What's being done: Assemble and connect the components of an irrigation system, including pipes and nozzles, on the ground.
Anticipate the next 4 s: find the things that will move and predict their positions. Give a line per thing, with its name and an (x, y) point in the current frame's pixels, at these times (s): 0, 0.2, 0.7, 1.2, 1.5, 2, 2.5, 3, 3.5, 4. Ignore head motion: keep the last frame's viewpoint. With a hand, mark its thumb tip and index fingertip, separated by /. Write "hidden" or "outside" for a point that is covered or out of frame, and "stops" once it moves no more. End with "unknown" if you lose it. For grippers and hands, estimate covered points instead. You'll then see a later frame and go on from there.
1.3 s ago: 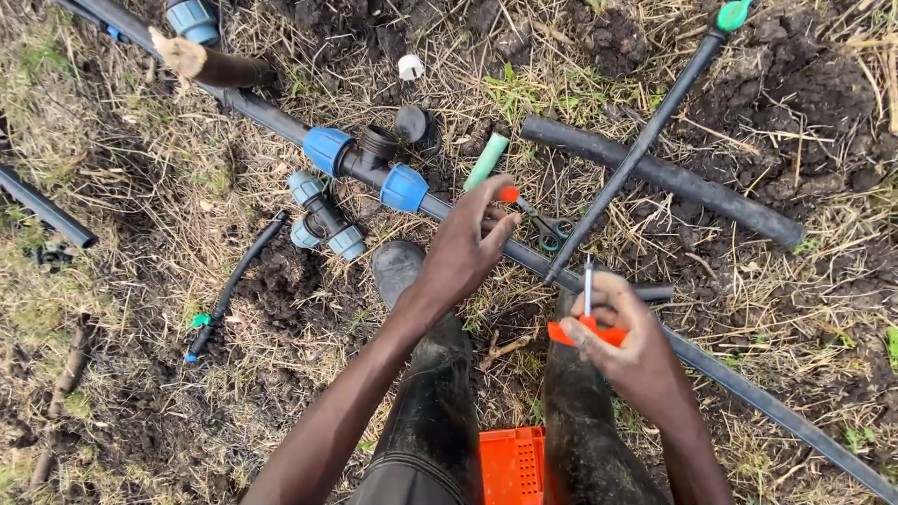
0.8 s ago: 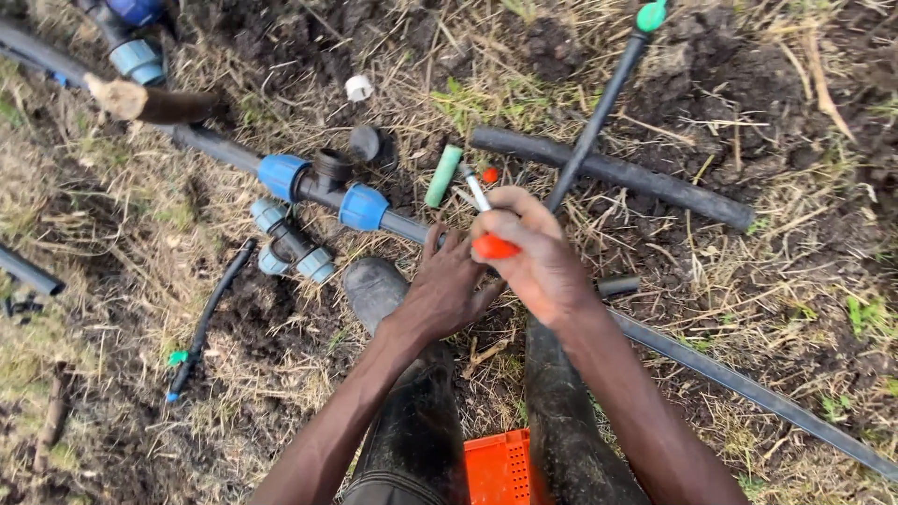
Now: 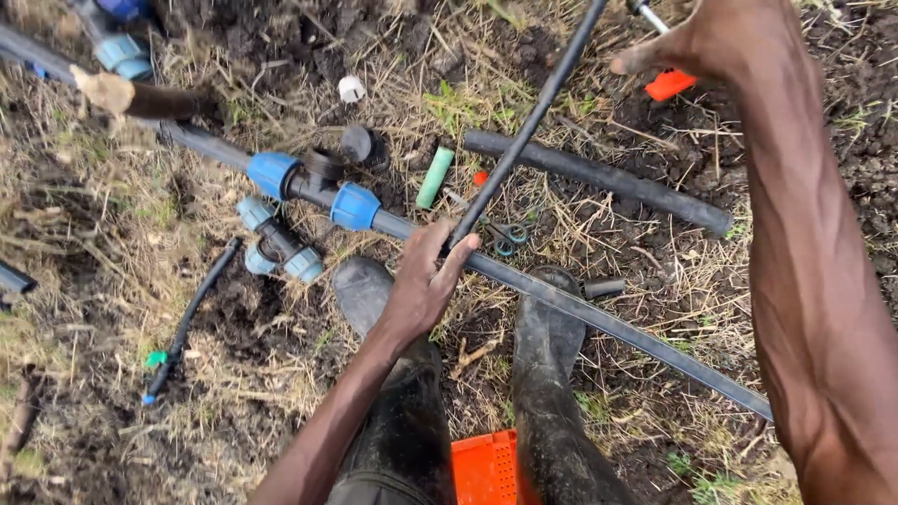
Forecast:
orange-handled hole punch: (669, 73) (674, 112) (827, 309) (833, 296) (604, 289) (618, 237) (570, 205) (580, 229) (567, 228) (558, 226)
long thin black pipe with green valve: (535, 119) (537, 119) (541, 128) (589, 140) (583, 138) (585, 142) (754, 195) outside stops
clump of soil and dry grass: hidden (649, 79) (783, 225) hidden hidden hidden hidden hidden hidden hidden
left hand: (469, 243)/(467, 245) (471, 244)/(470, 250) (480, 253)/(481, 253) (531, 266)/(515, 267) (525, 264)/(505, 269) (526, 269)/(507, 267) (530, 297)/(505, 275) (536, 300)/(523, 277) (535, 306)/(529, 275) (522, 295)/(515, 284)
right hand: (615, 64)/outside (632, 100)/(681, 50) (794, 259)/(828, 262) (773, 234)/(815, 229) (582, 277)/(590, 247) (604, 251)/(606, 234) (562, 193)/(546, 199) (612, 205)/(564, 227) (590, 208)/(564, 233) (588, 205)/(555, 226)

